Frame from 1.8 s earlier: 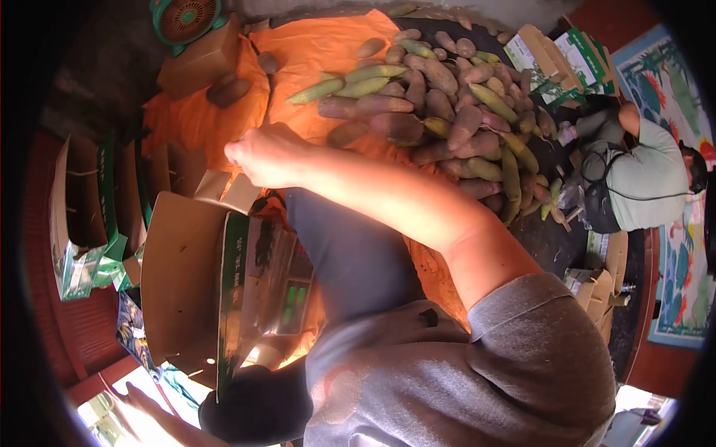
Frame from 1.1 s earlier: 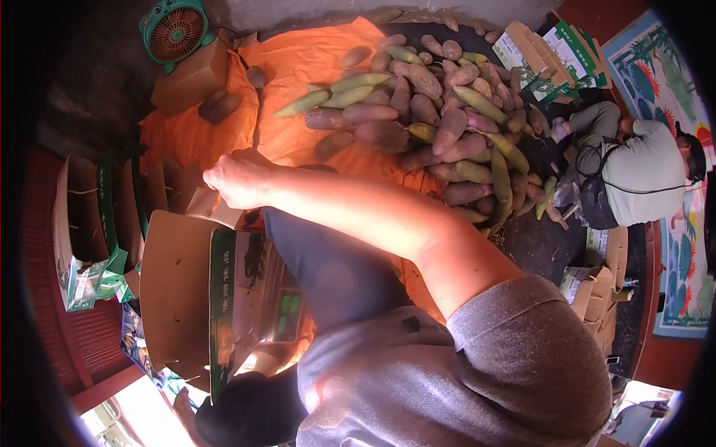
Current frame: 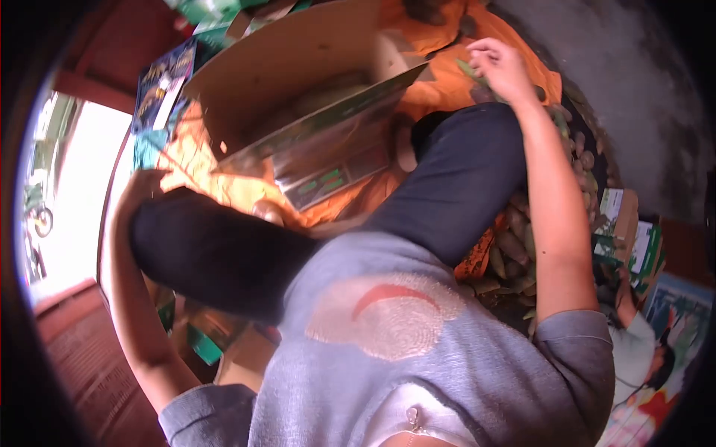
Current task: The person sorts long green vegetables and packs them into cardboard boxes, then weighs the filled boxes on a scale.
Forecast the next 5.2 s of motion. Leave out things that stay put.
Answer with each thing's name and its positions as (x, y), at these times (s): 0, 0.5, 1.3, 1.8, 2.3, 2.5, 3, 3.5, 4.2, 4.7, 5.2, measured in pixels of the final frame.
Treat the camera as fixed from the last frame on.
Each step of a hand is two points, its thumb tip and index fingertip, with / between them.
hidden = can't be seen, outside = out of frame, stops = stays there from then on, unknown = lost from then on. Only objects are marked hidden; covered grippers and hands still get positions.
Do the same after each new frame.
green cardboard box with lid flaps: (308, 95) (282, 94) (284, 111) (284, 116) (281, 116) (277, 116) (285, 114) (281, 117) (281, 87) (255, 87) (194, 227)
green cardboard box with lid flaps: (204, 339) (204, 339) (198, 349) (226, 371) (275, 400) stops
green cardboard box with lid flaps: hidden (152, 301) (152, 301) (152, 301) (152, 301) (152, 301) (154, 295) (204, 356) (178, 374) stops
left hand: (158, 176)/(165, 173) (126, 192)/(129, 188) (227, 367)/(222, 363) (261, 393)/(259, 390) (311, 435)/(306, 426) outside (165, 345)/(164, 345) (221, 403)/(220, 403) (111, 171)/(107, 151) (197, 75)/(194, 75) unknown
right hand: (474, 52)/(468, 50) (329, 115)/(320, 99) (324, 119)/(331, 108) (329, 117)/(332, 110) (330, 119)/(329, 113) (331, 120)/(331, 113) (333, 119)/(334, 113) (332, 117)/(331, 109) (369, 94)/(354, 84) (364, 58)/(350, 57) unknown

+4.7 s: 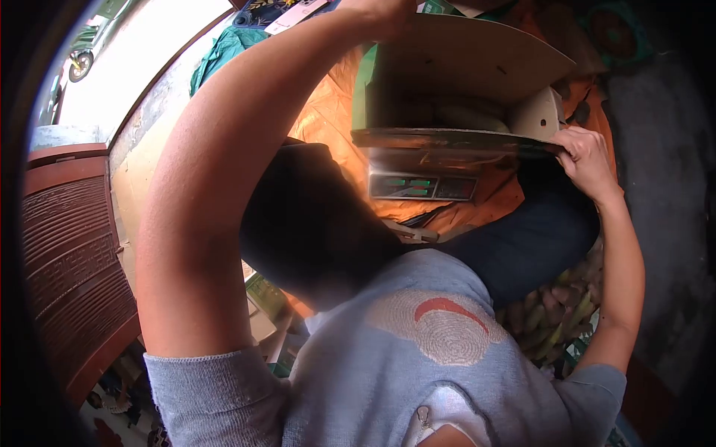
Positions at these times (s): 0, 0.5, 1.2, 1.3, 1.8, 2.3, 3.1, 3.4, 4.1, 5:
green cardboard box with lid flaps: (459, 89) (308, 181) (189, 282) (188, 285) (176, 276) stops
cardboard box with yellow rope handles: hidden hidden hidden hidden outside outside outside outside (472, 98) (467, 126)

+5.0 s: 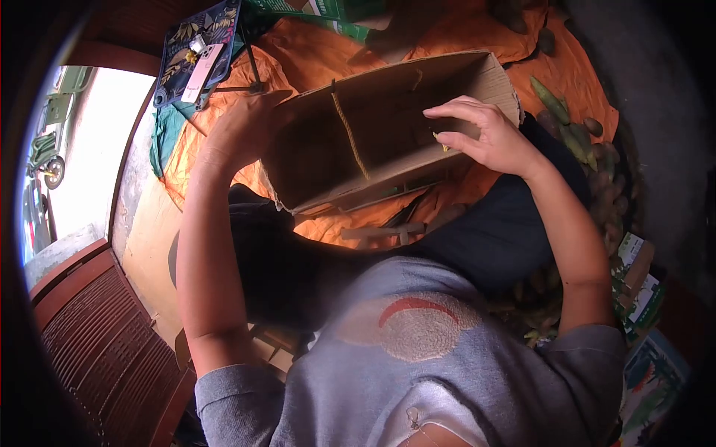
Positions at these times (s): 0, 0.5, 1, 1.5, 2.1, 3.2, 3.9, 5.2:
long dark green radish: hidden hidden hidden (495, 303) (495, 303) (512, 266) (430, 104) (407, 155)
left hand: (288, 114)/(284, 92) (281, 117)/(283, 97) (280, 115)/(286, 96) (219, 78)/(233, 74) (171, 124)/(173, 116) (195, 64)/(204, 46) (293, 111)/(308, 85) (279, 93)/(301, 61)
right hand: (442, 141)/(429, 115) (394, 129)/(386, 111) (617, 171)/(618, 152) (537, 243)/(538, 237) (487, 301)/(485, 303) (525, 261)/(516, 257) (507, 127)/(479, 68) (630, 149)/(632, 124)

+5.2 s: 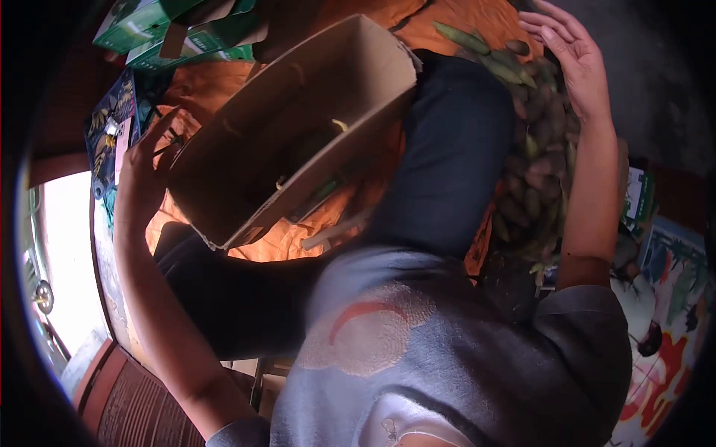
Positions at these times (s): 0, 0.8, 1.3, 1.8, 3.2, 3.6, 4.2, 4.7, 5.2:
thick purple radish: (545, 165) (545, 165) (547, 160) (550, 165) (311, 111) (317, 109) (272, 133) hidden hidden
left hand: (167, 148)/(173, 111) (108, 219)/(107, 199) (117, 229)/(115, 214) (115, 207)/(116, 193) (173, 168)/(188, 132) (175, 166)/(189, 130) (176, 168)/(189, 133) (173, 173)/(188, 127) (176, 166)/(191, 131)
right hand: (540, 36)/(532, 10) (532, 176)/(526, 177) (547, 161)/(537, 163) (551, 166)/(546, 174) (309, 107)/(292, 95) (313, 105)/(300, 98) (254, 142)/(240, 136) outside (481, 190)/(479, 184)

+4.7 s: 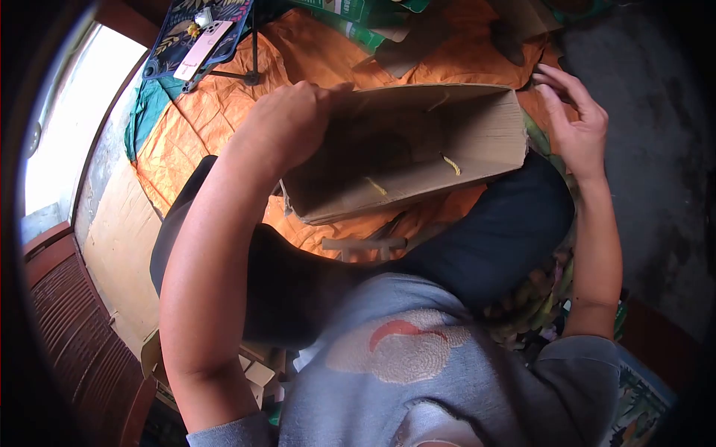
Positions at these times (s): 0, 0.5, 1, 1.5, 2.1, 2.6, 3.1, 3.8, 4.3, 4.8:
cardboard box with yellow rope handles: (403, 151) (401, 142) (401, 142) (401, 142) (401, 142) (401, 142) (401, 150) (403, 150) (394, 138) (394, 138)
thick purple radish: (545, 284) (545, 284) (545, 284) (539, 277) (550, 267) (612, 159) (399, 142) (400, 127) stops
left hand: (301, 114)/(344, 83) (294, 107)/(331, 85) (298, 104)/(317, 73) (136, 141)/(132, 116) (173, 94)/(176, 67) (354, 90)/(362, 63) (336, 106)/(349, 89) (342, 107)/(365, 83) (336, 83)/(357, 57) (204, 87)/(212, 66)
right hand: (544, 94)/(543, 73) (498, 267)/(499, 261) (508, 285)/(509, 280) (531, 279)/(546, 268) (542, 268)/(555, 272) (608, 181)/(627, 154) (423, 157)/(411, 125) (569, 114)/(567, 88) (503, 265)/(499, 271) (538, 258)/(544, 252)

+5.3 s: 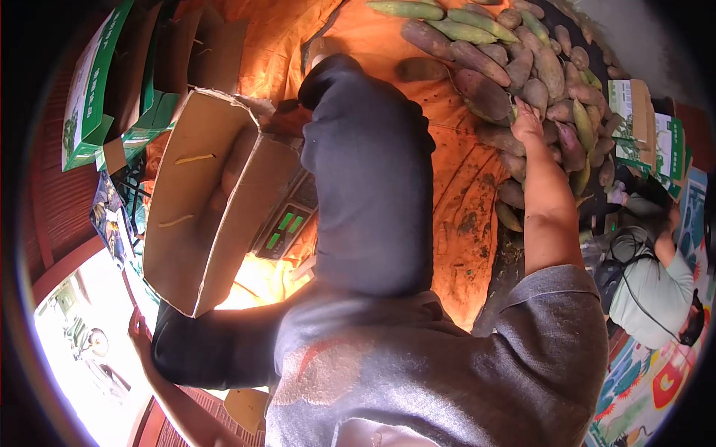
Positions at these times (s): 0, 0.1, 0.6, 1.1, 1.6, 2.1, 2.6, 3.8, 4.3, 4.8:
light green radish: (518, 114) (516, 116) (538, 128) (538, 86) (181, 151) (232, 159) (264, 166) stops
short brownish-green radish: (422, 69) (422, 69) (422, 69) (422, 69) (422, 69) (422, 69) (422, 69) (422, 69) (413, 95) (405, 17)
left hand: (140, 315)/(137, 306) (140, 315)/(136, 305) (138, 310)/(135, 299) (115, 268)/(111, 250) (144, 255)/(138, 231) (143, 250)/(140, 228) (141, 254)/(139, 233) (132, 276)/(132, 266) (127, 268)/(129, 261) (113, 254)/(110, 236)
right hand: (516, 123)/(518, 98) (518, 125)/(516, 101) (533, 131)/(544, 120) (567, 88)/(567, 81) (126, 200)/(109, 176) (205, 207)/(199, 204) (470, 59)/(467, 48) (409, 71)/(409, 50) (419, 92)/(409, 72) (381, 34)/outside

